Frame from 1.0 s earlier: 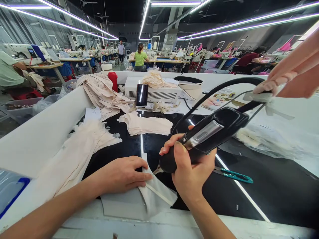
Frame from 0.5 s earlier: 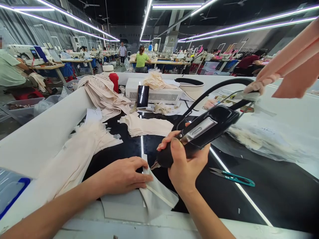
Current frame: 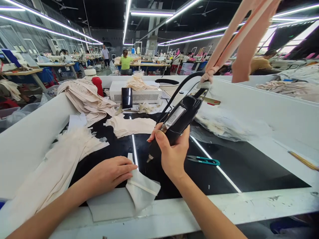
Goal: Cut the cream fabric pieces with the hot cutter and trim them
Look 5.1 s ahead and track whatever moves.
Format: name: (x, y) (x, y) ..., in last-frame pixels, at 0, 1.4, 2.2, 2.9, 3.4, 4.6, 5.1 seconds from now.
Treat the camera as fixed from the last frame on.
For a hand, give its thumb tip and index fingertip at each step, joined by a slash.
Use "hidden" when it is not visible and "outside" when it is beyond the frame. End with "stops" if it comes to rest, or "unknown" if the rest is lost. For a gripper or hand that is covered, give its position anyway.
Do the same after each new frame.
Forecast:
black hot cutter: (175, 123) (263, 136) stops
teal thread snips: (203, 160) (210, 169) (171, 198) (162, 208) (157, 208) (156, 213) (156, 214)
cream fabric piece: (129, 195) (130, 196) (136, 219) (131, 230) (128, 234) (130, 234) (131, 234)
left hand: (131, 174)/(138, 170) (143, 175)/(138, 175) (164, 202)/(160, 198) (156, 216)/(157, 211) (157, 220)/(154, 214) (155, 217)/(147, 220) (154, 217)/(144, 224)
right hand: (154, 128)/(167, 125) (213, 170)/(213, 176) (181, 202)/(161, 191) (165, 209)/(154, 209) (161, 208)/(151, 208) (156, 208)/(150, 213) (157, 209)/(149, 212)

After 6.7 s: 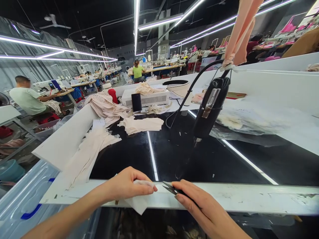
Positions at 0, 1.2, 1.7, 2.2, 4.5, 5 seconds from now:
teal thread snips: (173, 190) (213, 150) stops
cream fabric piece: (138, 200) (142, 174) (133, 161) (140, 114) hidden hidden
cream fabric piece: hidden hidden hidden hidden (87, 154) (128, 169)
left hand: (155, 192)/(155, 193) (156, 160)/(157, 164) (131, 140)/(134, 145) (125, 110)/(128, 113) (83, 140)/(83, 145) (127, 154)/(123, 163)

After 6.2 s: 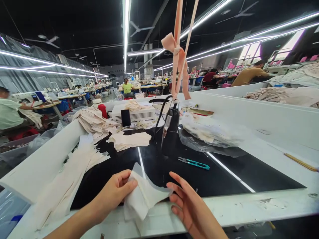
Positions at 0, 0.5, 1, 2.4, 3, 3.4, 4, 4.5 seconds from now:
black hot cutter: (170, 129) (170, 129) (170, 129) (178, 128) (158, 132) (155, 132) stops
cream fabric piece: (142, 193) (133, 207) (134, 207) (156, 198) (154, 201) stops
left hand: (142, 180)/(142, 185) (148, 186)/(145, 192) (144, 177)/(138, 189) (153, 186)/(157, 188) (150, 191)/(158, 191) (151, 187)/(156, 188) (153, 189)/(156, 183) (153, 186)/(155, 181)
right hand: (178, 175)/(169, 173) (141, 216)/(136, 198) (134, 218)/(145, 220) (168, 134)/(173, 129) (155, 136)/(159, 129) (154, 138)/(157, 130) stops

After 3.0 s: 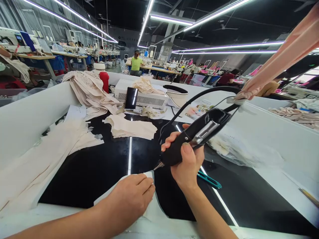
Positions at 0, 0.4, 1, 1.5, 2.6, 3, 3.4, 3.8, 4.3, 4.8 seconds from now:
black hot cutter: (194, 137) (192, 137) (187, 136) (186, 136) (185, 136) (183, 136) (182, 137) (200, 137) hidden hidden
cream fabric piece: (146, 202) (146, 205) (147, 207) (147, 208) (147, 209) (148, 209) (148, 210) (148, 208) (141, 188) (122, 179)
left hand: (144, 191)/(152, 193) (147, 189)/(152, 189) (149, 192)/(153, 185) (151, 193)/(153, 183) (150, 193)/(151, 182) (151, 194)/(152, 182) (148, 194)/(152, 182) (146, 190)/(149, 182) (139, 179)/(145, 174) (154, 211)/(160, 201)
right hand: (181, 138)/(184, 128) (181, 143)/(182, 129) (178, 144)/(180, 130) (177, 143)/(179, 130) (175, 142)/(179, 131) (171, 142)/(176, 131) (170, 144)/(173, 131) (175, 146)/(180, 134) (203, 165)/(212, 155) (211, 177)/(219, 165)

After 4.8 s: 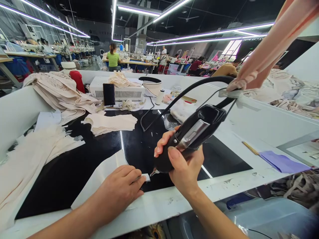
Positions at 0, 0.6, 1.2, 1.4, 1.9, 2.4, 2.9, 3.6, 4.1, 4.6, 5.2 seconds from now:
black hot cutter: (189, 138) (186, 135) (188, 138) (188, 141) (189, 143) (191, 143) (182, 132) (179, 133) (180, 135) (175, 139) (185, 141)
left hand: (141, 190)/(145, 180) (138, 190)/(143, 177) (140, 189)/(143, 178) (139, 189)/(143, 178) (140, 188)/(143, 179) (137, 186)/(140, 178) stops
right hand: (167, 145)/(175, 135) (164, 141)/(172, 132) (165, 142)/(173, 134) (166, 146)/(175, 136) (164, 147)/(175, 138) (167, 148)/(176, 137) (160, 137)/(170, 127) (156, 137)/(167, 127) (159, 138)/(169, 129) (152, 144)/(162, 132) (161, 145)/(172, 134)

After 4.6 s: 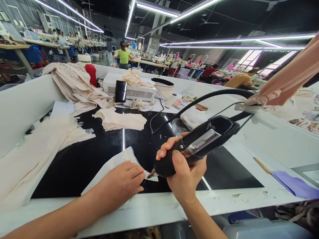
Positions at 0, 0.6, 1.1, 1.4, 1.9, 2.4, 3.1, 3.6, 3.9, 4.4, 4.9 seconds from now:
black hot cutter: (196, 146) (207, 149) (201, 137) (194, 134) (181, 131) (173, 128) (173, 129) (171, 129) (170, 134) (169, 138) (180, 137)
cream fabric piece: (116, 163) (116, 163) (132, 167) (129, 178) (122, 180) (119, 181) (119, 182) (119, 184) (119, 184) (119, 183) (123, 177)
left hand: (143, 188)/(144, 177) (141, 187)/(144, 178) (130, 167)/(135, 171) (129, 170)/(131, 176) (132, 169)/(140, 161) (129, 169)/(136, 160) (130, 171)/(134, 162) (130, 171)/(135, 161) (130, 172)/(136, 162) (130, 172)/(142, 156) (121, 175)/(131, 175)
right hand: (170, 147)/(181, 137) (179, 149)/(191, 140) (181, 134)/(190, 134) (176, 131)/(184, 131) (165, 131)/(172, 130) (157, 130)/(165, 129) (156, 132)/(164, 130) (156, 131)/(163, 130) (155, 135)/(163, 134) (154, 140)/(161, 135) (162, 138)/(171, 135)

